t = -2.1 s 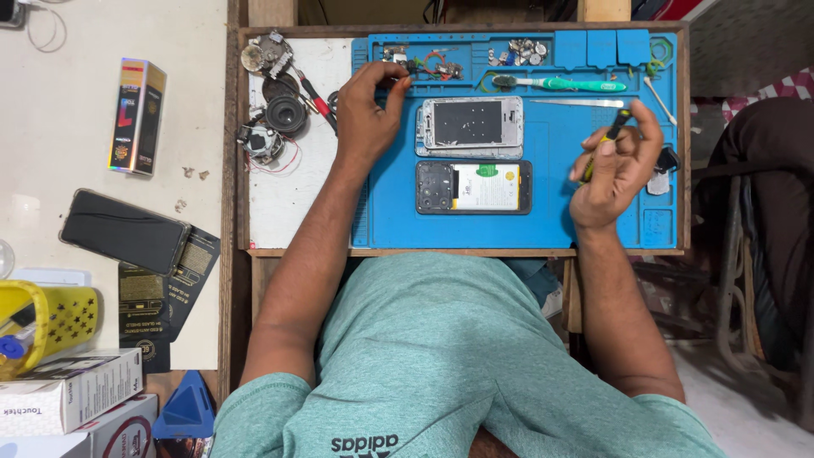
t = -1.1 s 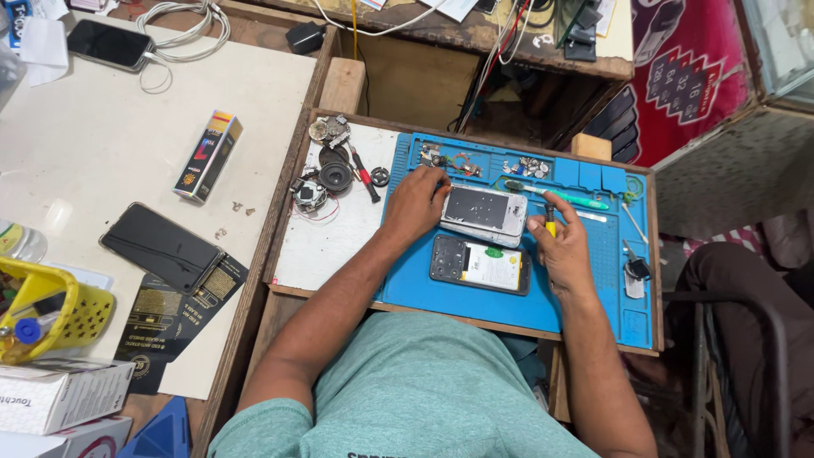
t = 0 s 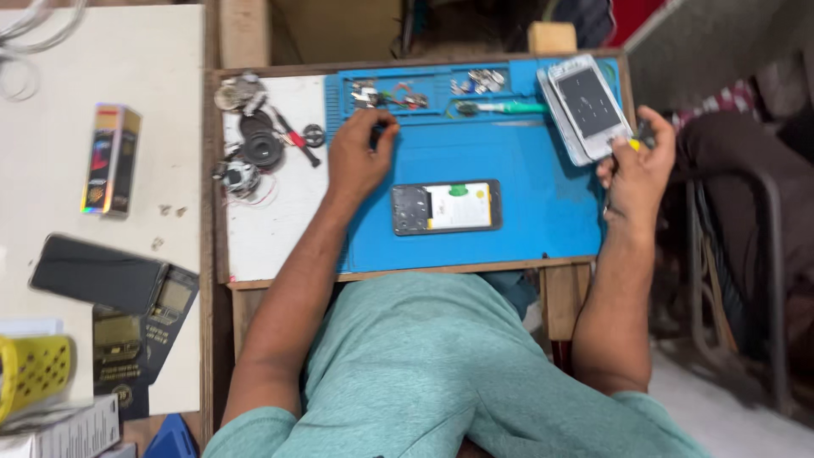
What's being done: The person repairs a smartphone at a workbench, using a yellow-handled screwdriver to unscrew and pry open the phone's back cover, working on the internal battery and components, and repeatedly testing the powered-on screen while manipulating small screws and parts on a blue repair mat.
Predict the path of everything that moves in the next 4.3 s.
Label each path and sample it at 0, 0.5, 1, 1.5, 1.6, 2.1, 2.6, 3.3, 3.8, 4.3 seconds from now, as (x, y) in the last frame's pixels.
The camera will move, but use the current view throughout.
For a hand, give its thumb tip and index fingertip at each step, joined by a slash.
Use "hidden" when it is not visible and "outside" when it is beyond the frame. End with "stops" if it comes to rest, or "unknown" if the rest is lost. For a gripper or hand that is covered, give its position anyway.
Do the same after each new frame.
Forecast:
yellow-handled screwdriver: (636, 144) (629, 154) (624, 147) (615, 144) (610, 142) (562, 146) (518, 130) (437, 119) (395, 124) (393, 131)
stack of white phone screen and frame: (586, 108) (576, 115) (563, 106) stops
black smartphone with exposed battery: (445, 207) (445, 207) (445, 207) (445, 207) (445, 207) (453, 197) (456, 186) (447, 183) stops
left hand: (395, 128)/(390, 122) (413, 130)/(409, 121) (434, 111)/(436, 104) (412, 91)/(419, 88) (402, 89)/(407, 83) (424, 239)/(436, 173) (426, 221)/(435, 161) (401, 219)/(391, 147) (395, 225)/(375, 152) (391, 218)/(371, 149)
right hand: (615, 138)/(640, 112) (609, 141)/(633, 118) (599, 145)/(633, 107) (588, 136)/(621, 105) (593, 131)/(618, 100) (572, 137)/(602, 108) (510, 132)/(538, 104) (426, 133)/(453, 91) (388, 137)/(404, 94) (387, 142)/(402, 104)

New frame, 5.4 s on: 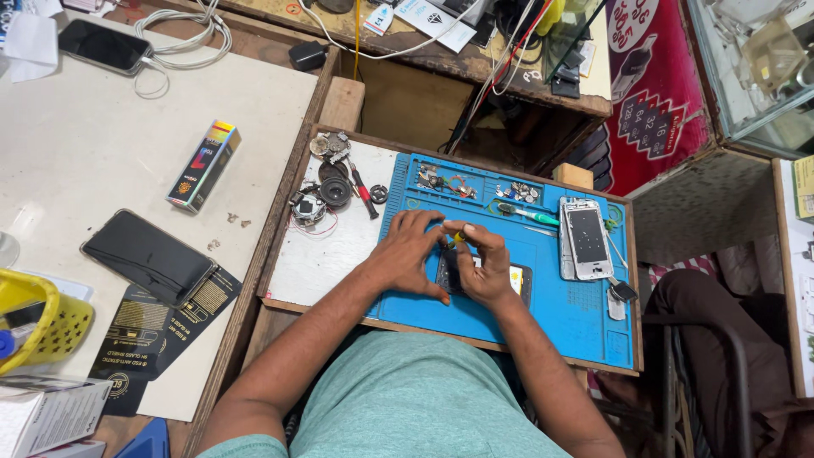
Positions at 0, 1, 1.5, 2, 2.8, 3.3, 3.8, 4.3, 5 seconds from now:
yellow-handled screwdriver: (458, 238) (464, 236) (464, 235) (464, 236) (465, 242) (468, 240) (464, 237) (472, 239) (483, 244)
left hand: (444, 304)/(441, 240) (448, 265)/(444, 244) (446, 263)/(442, 247) (447, 265)/(445, 248) (448, 267)/(445, 254) (448, 264)/(444, 250) (446, 265)/(443, 251) (449, 266)/(445, 254) (453, 276)/(449, 256)
right hand: (457, 244)/(468, 229) (462, 243)/(477, 227) (456, 239)/(473, 222) (450, 253)/(478, 229) (463, 246)/(477, 228) (458, 251)/(480, 229) (456, 249)/(479, 226) (467, 246)/(490, 229) (477, 250)/(504, 234)

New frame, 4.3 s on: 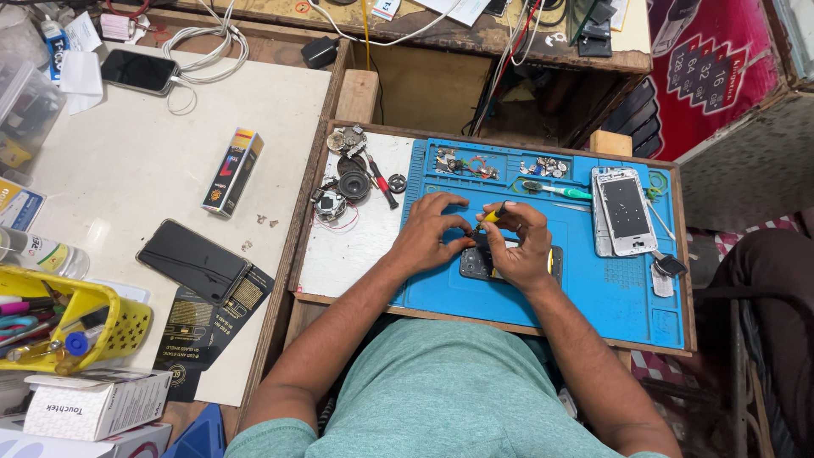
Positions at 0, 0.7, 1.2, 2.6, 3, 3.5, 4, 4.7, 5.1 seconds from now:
yellow-handled screwdriver: (490, 218) (502, 222) (498, 215) (478, 224) (475, 219) (477, 218) (467, 220) (472, 223) (476, 221)
right hand: (485, 225)/(507, 206) (497, 228)/(523, 210) (490, 221)/(517, 202) (471, 227)/(486, 213) (474, 221)/(484, 202) (466, 226)/(484, 211) (463, 230)/(475, 207) (462, 238)/(481, 212) (472, 228)/(484, 209)

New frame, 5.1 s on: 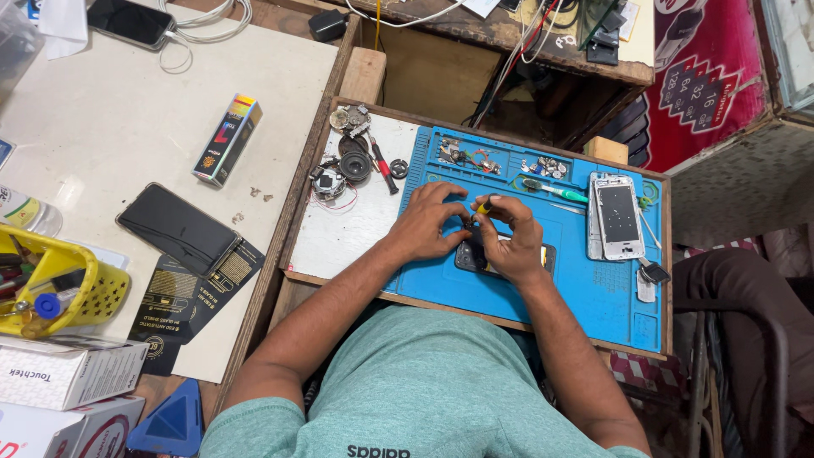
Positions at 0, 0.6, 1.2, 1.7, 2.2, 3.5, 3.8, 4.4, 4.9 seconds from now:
yellow-handled screwdriver: (482, 210) (487, 212) (600, 240) (611, 241) (600, 235) (495, 217) (486, 213) (485, 224) (471, 234)
left hand: (464, 238)/(465, 221) (465, 236)/(462, 226) (487, 213)/(488, 207) (511, 191)/(514, 184) (507, 185)/(507, 178) (472, 278)/(485, 207) (469, 272)/(482, 206) (467, 281)/(476, 219) (467, 287)/(470, 228)
right hand: (476, 216)/(492, 199) (482, 218)/(503, 201) (597, 242)/(638, 238) (604, 244)/(642, 239) (598, 235)/(634, 229) (490, 224)/(517, 210) (488, 220)/(508, 200) (476, 230)/(499, 215) (457, 245)/(481, 227)

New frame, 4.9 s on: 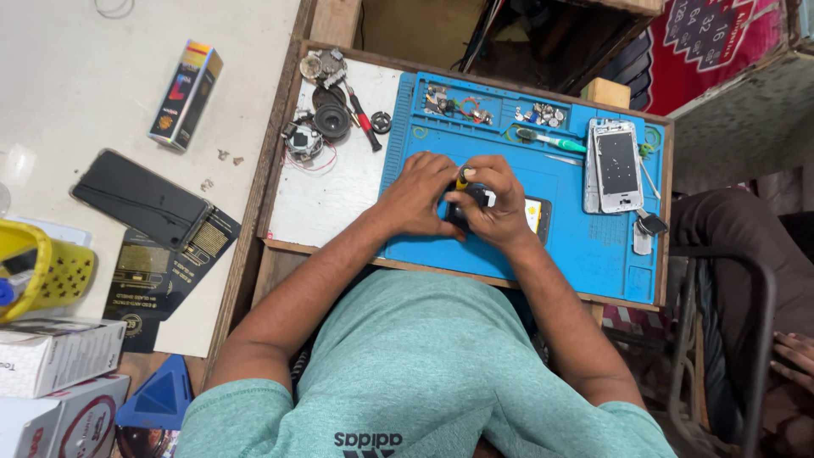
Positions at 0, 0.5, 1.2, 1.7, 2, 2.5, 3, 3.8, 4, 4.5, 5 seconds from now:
yellow-handled screwdriver: (462, 183) (461, 186) (463, 196) (470, 187) (464, 190) (456, 202) (461, 193) (449, 185) (457, 182) stops
left hand: (459, 239)/(461, 177) (454, 246)/(457, 192) (456, 252)/(458, 197) (459, 249)/(461, 192) (448, 232)/(460, 196) (443, 234)/(456, 195) (444, 231)/(454, 194) (441, 207)/(438, 186) (441, 205)/(438, 182) (440, 205)/(436, 189) (443, 208)/(446, 185)
right hand: (447, 196)/(472, 175) (447, 193)/(470, 180) (452, 202)/(470, 190) (461, 196)/(480, 177) (451, 198)/(473, 185) (447, 209)/(460, 200) (446, 204)/(467, 190) (446, 198)/(459, 181) (453, 192)/(467, 176) (453, 192)/(456, 169) (444, 202)/(464, 170)

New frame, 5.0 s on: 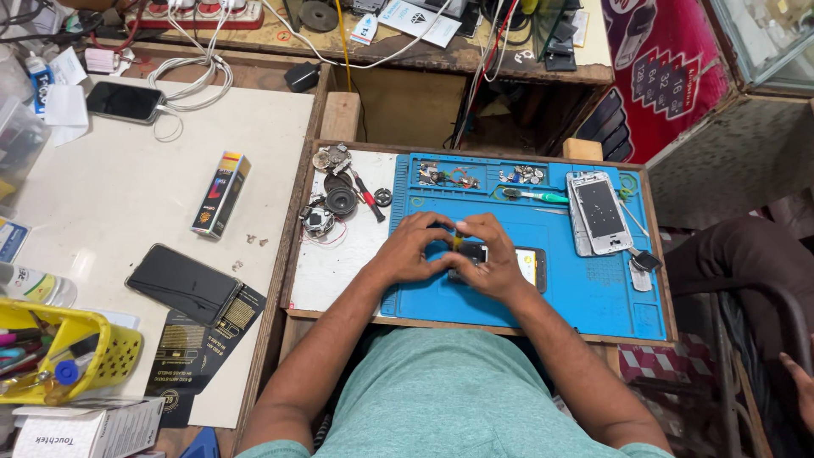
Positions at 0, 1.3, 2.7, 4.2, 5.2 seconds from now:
yellow-handled screwdriver: (457, 240) (456, 238) (506, 234) stops
left hand: (451, 265)/(451, 244) (452, 261)/(450, 246) (455, 253)/(452, 243) (470, 293)/(482, 221) (466, 290)/(476, 220)
right hand: (449, 258)/(462, 228) (449, 255)/(464, 224) (500, 242)/(526, 226) stops

